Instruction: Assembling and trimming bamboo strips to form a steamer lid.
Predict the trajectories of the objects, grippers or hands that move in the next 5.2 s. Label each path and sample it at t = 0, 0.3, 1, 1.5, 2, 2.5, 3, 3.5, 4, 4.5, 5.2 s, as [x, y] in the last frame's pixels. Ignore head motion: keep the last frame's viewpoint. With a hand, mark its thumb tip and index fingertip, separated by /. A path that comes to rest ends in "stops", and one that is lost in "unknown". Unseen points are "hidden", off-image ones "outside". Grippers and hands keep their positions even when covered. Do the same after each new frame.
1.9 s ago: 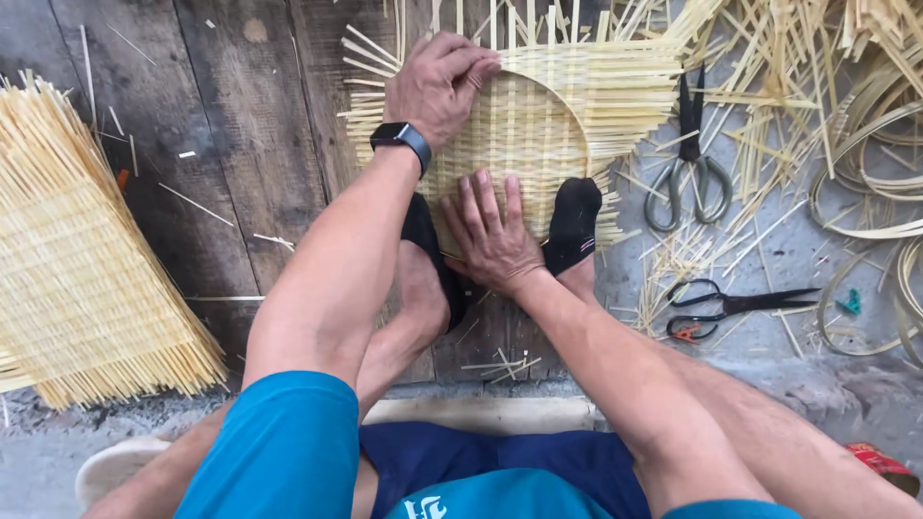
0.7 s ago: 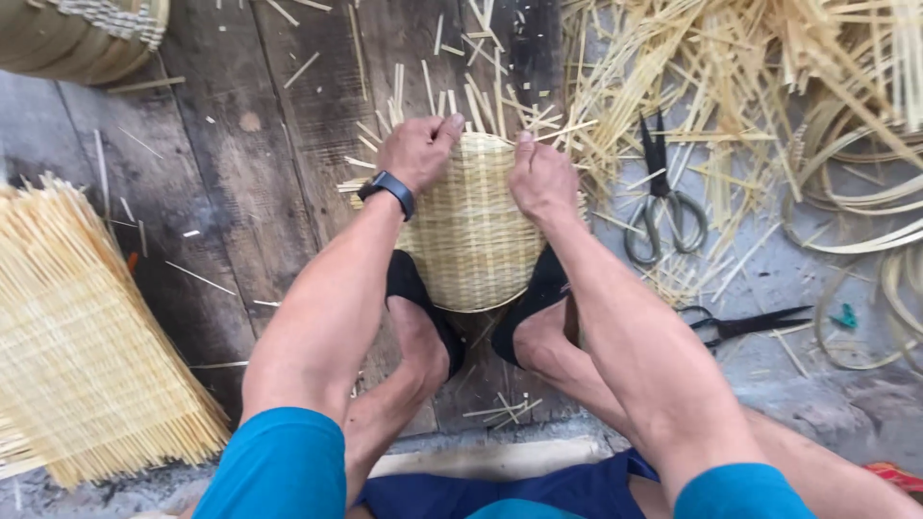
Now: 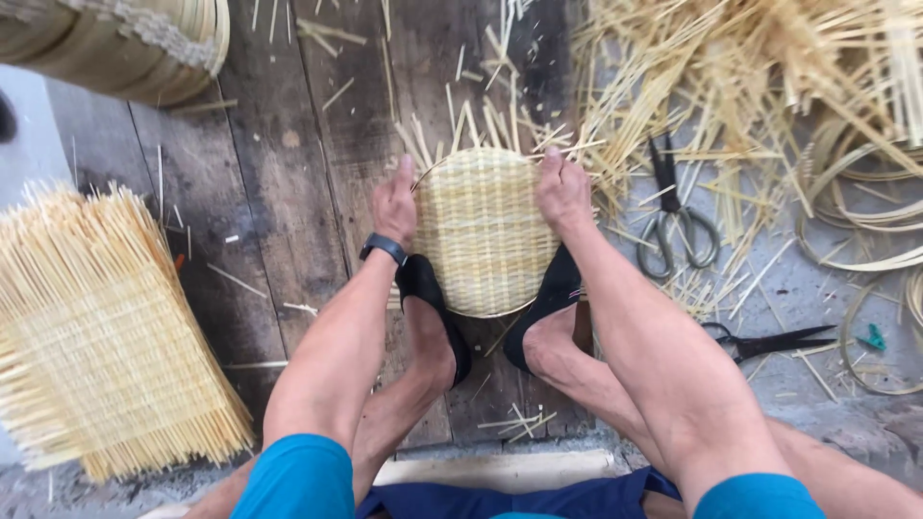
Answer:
woven bamboo mat: [483, 231] [494, 210] [512, 218] [501, 213] [513, 217] [520, 203] [528, 196] [519, 189] [516, 192] [515, 200] [500, 209]
bamboo hoop: [483, 232] [494, 210] [497, 237] [493, 226] [516, 231] [519, 209] [524, 199] [520, 192] [514, 196] [509, 200] [494, 209]
round wooden mold: hidden hidden [497, 237] [493, 226] [516, 231] [519, 209] [524, 199] [520, 192] [514, 196] [509, 200] [494, 209]
green-handled scissors: [671, 209] [671, 209] [671, 209] [671, 209] [669, 222] [725, 289] stops
large black scissors: [750, 346] [750, 346] [750, 346] [731, 340] [748, 340] [745, 342] [741, 331] [743, 324] [744, 323] [732, 316] [595, 200]
left hand: [410, 157]/[412, 196] [472, 169]/[433, 156] [446, 219]/[443, 200] [492, 182]/[478, 159] [524, 199]/[463, 148] [541, 246]/[510, 166] [536, 248]/[548, 164] [545, 259]/[526, 159] [537, 246]/[516, 158] [547, 227]/[494, 154] [540, 218]/[482, 161]
right hand: [559, 143]/[549, 166] [768, 142]/[722, 163] [655, 271]/[657, 267] [697, 334]/[730, 348] [655, 269]/[677, 253] [698, 334]/[717, 354] [690, 321]/[705, 340] [707, 327]/[708, 340] [694, 328]/[704, 340] [678, 355]/[686, 344] [608, 226]/[634, 230]

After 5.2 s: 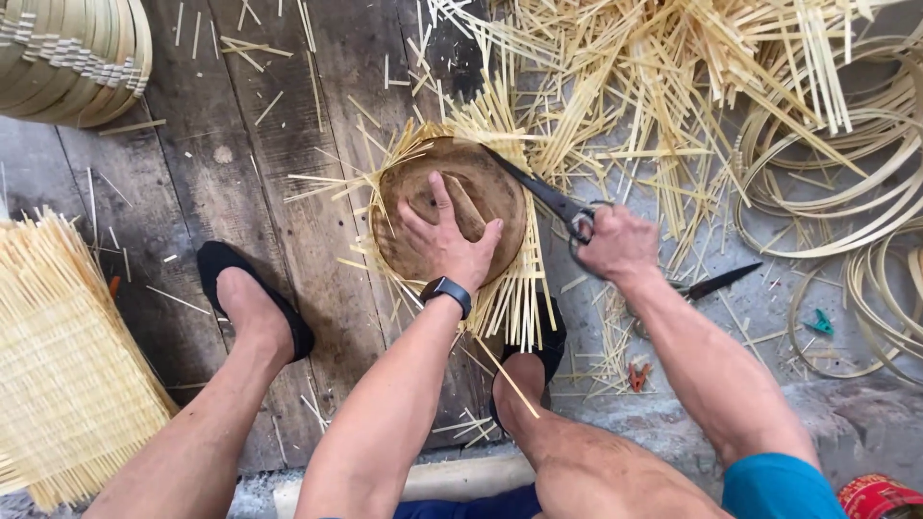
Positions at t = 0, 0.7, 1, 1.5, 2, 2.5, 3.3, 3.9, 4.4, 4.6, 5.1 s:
woven bamboo mat: [454, 216] [462, 232] [454, 236] [452, 224] [457, 229] [455, 228] [450, 207] [455, 212] [465, 222] [469, 224] [465, 234]
bamboo hoop: [448, 216] [464, 225] [456, 225] [461, 221] [468, 231] [466, 231] [462, 226] [459, 230] [460, 235] stops
round wooden mold: [448, 216] [464, 225] [456, 225] [461, 221] [468, 231] [466, 231] [462, 226] [459, 230] [460, 235] [464, 238] [465, 242]
large black scissors: [555, 202] [538, 172] [558, 179] [557, 174] [557, 181] [537, 177] [574, 179] [561, 183] [561, 186] [538, 177] [550, 192]
left hand: [498, 223]/[430, 170] [498, 248]/[457, 174] [485, 262]/[475, 183] [480, 257]/[441, 177] [469, 272]/[463, 186] [465, 278]/[485, 202] [482, 274]/[489, 214] [493, 255]/[432, 188] [474, 274]/[461, 190] [471, 276]/[465, 193] [462, 279]/[460, 195]
right hand: [574, 227]/[602, 230] [564, 197]/[590, 179] [585, 193]/[612, 189] [590, 190]/[614, 184] [587, 188]/[607, 176] [581, 188]/[609, 180] [609, 195]/[622, 189] [584, 186]/[612, 185] [586, 187]/[614, 189] [561, 186]/[587, 174] [571, 180]/[589, 186]

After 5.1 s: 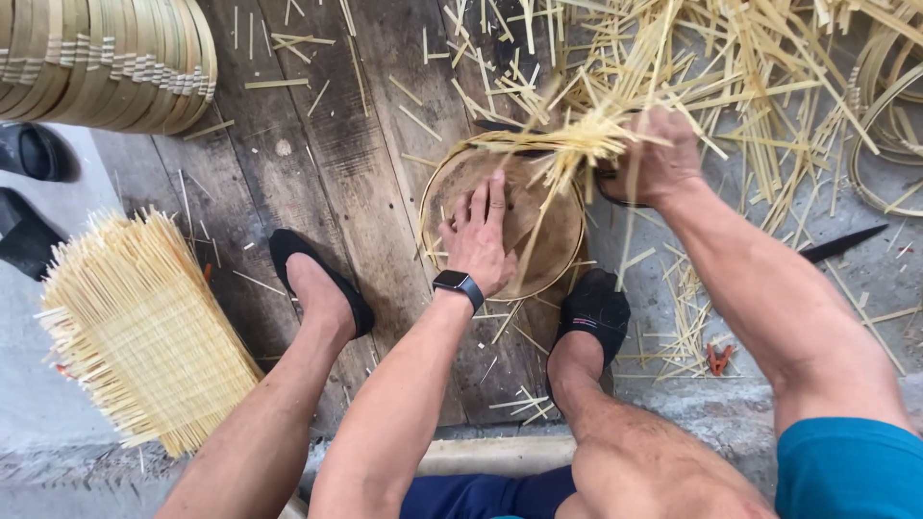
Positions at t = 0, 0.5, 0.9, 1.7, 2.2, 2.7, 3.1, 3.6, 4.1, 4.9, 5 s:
bamboo hoop: [503, 219] [496, 224] [493, 235] [522, 232] [518, 225] [508, 237] [504, 207] [506, 212] [494, 197] [493, 223] [491, 233]
round wooden mold: [503, 222] [497, 226] [493, 236] [521, 236] [518, 227] [513, 234] [510, 203] [512, 205] [503, 190] [518, 236] [516, 245]
large black scissors: [598, 161] [552, 151] [739, 102] [698, 160] stops
left hand: [503, 259]/[496, 173] [485, 268]/[522, 196] [486, 273]/[528, 206] [521, 151]/[511, 153] [466, 163]/[454, 155] [445, 210]/[435, 207] [465, 267]/[476, 262] [469, 260]/[476, 261] [471, 264]/[474, 251] [471, 231]/[482, 202] [457, 225]/[471, 202]
right hand: [624, 146]/[645, 152] [624, 161]/[627, 129] [716, 120]/[742, 119] [575, 190]/[581, 185] [584, 210]/[592, 200] [590, 227]/[592, 226] [568, 251]/[561, 257] [566, 247]/[560, 255] [560, 241]/[552, 244] [504, 264]/[550, 227] [510, 267]/[550, 230]

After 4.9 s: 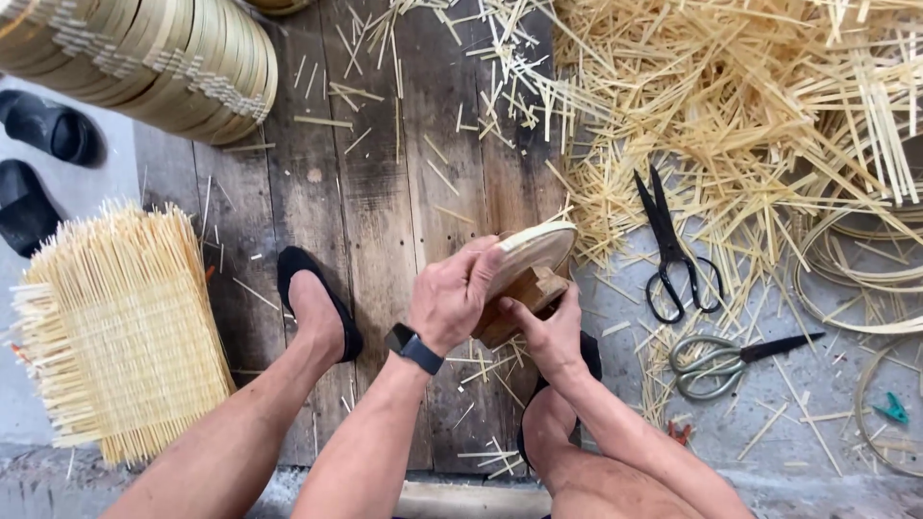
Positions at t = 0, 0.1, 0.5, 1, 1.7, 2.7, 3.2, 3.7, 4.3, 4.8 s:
woven bamboo mat: hidden hidden [445, 276] outside hidden hidden hidden hidden hidden hidden
bamboo hoop: [516, 259] [512, 268] [445, 276] outside hidden hidden hidden hidden hidden hidden
round wooden mold: [522, 283] [519, 291] [599, 316] [602, 337] [487, 298] [478, 266] [478, 266] [478, 266] hidden hidden
woven bamboo mat: [137, 339] [137, 339] [137, 339] [137, 339] [137, 339] [161, 322] [161, 316] [401, 260] [476, 263] [471, 258]
left hand: [498, 263]/[501, 247] [483, 258]/[490, 248] [404, 325]/[404, 318] [506, 186]/[503, 188] [253, 314]/[179, 291] [261, 323]/[174, 320] [191, 319]/[186, 322] [348, 363]/[394, 319] [454, 308]/[414, 267] [458, 305]/[417, 266]
right hand: [506, 306]/[545, 283] [510, 309]/[545, 286] [627, 342]/[618, 300] [635, 365]/[626, 320] [550, 323]/[540, 312] [546, 320]/[537, 324] [551, 322]/[540, 325] [630, 281]/[575, 279] [585, 297]/[609, 280] [520, 305]/[552, 265]

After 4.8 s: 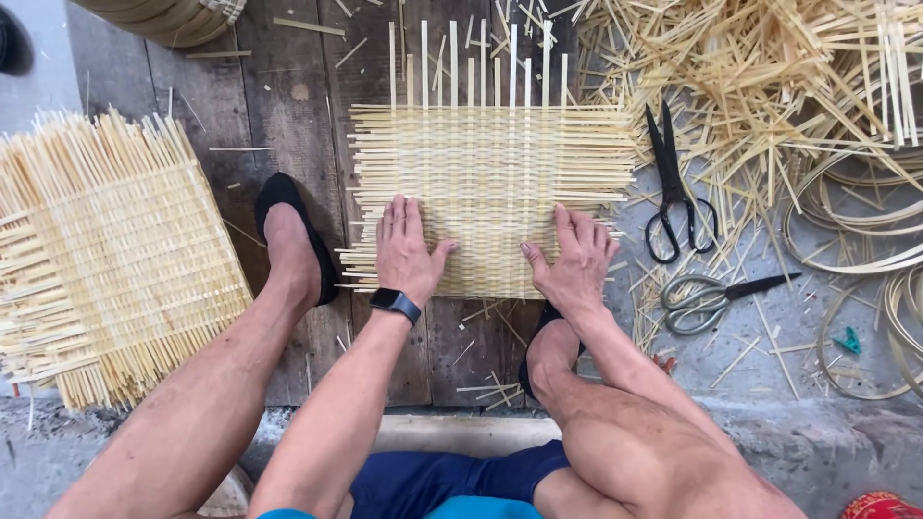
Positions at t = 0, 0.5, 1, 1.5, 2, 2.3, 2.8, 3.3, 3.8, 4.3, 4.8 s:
woven bamboo mat: [483, 195] [490, 197] [502, 191] [500, 204] stops
bamboo hoop: hidden hidden [894, 201] [895, 218] [920, 361] [862, 327] [629, 437] [580, 227] [525, 194] [529, 283] [518, 275]
bamboo hoop: hidden hidden hidden hidden [826, 330] [831, 284] stops
left hand: [456, 246]/[412, 201] [481, 290]/[478, 289] [478, 286]/[477, 283] [485, 342]/[476, 328] [519, 366]/[505, 341] [753, 414]/[780, 359] [507, 200]/[522, 316] [403, 151]/[468, 157] [385, 157]/[415, 186] [434, 190]/[426, 220] [442, 192]/[437, 224]
right hand: [524, 247]/[562, 206] [483, 209]/[492, 113] [772, 225]/[797, 218] [793, 242]/[808, 240] [836, 341]/[839, 350] [916, 368]/outside [537, 311]/[537, 294] [666, 100]/[649, 103] [691, 172]/[666, 135] [626, 184]/[657, 224] [618, 190]/[636, 230]

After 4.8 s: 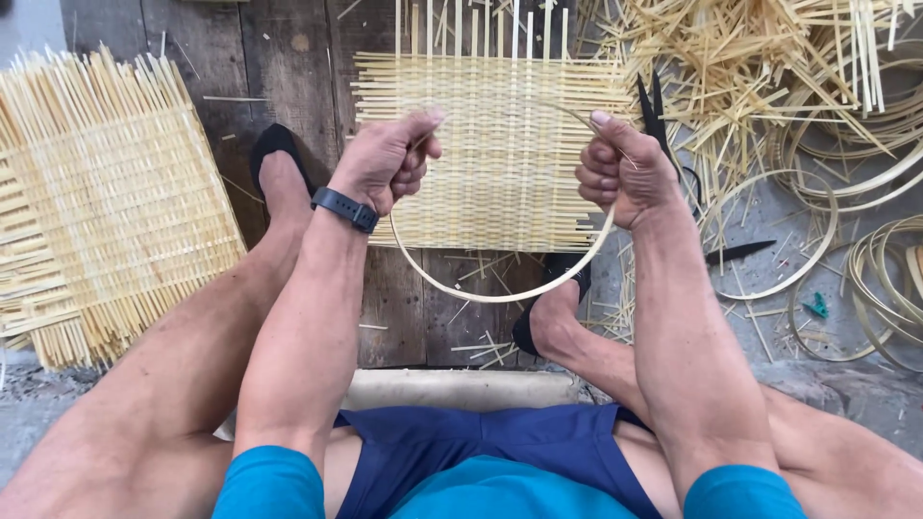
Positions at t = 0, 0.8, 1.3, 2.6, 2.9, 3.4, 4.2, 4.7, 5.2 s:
woven bamboo mat: [490, 151] [490, 151] [490, 151] [490, 151] [495, 124] [482, 128] [485, 148] [487, 134] [478, 135]
bamboo hoop: [505, 199] [473, 134] [468, 148] [473, 162] [492, 145] [481, 155] [483, 162] [486, 149] [476, 148]
left hand: [432, 115]/[427, 147] [370, 115]/[375, 111] [388, 142]/[380, 136] [402, 153]/[397, 150] [491, 74]/[492, 53] [483, 78]/[486, 74] [489, 70]/[475, 93] [466, 62]/[451, 83] [454, 51]/[447, 78]
right hand: [597, 116]/[613, 155] [558, 125]/[562, 114] [546, 137]/[554, 120] [550, 159]/[556, 152] [441, 240]/[448, 176] [485, 141]/[483, 107] [539, 80]/[536, 112] [541, 72]/[536, 105] [532, 85]/[531, 105]

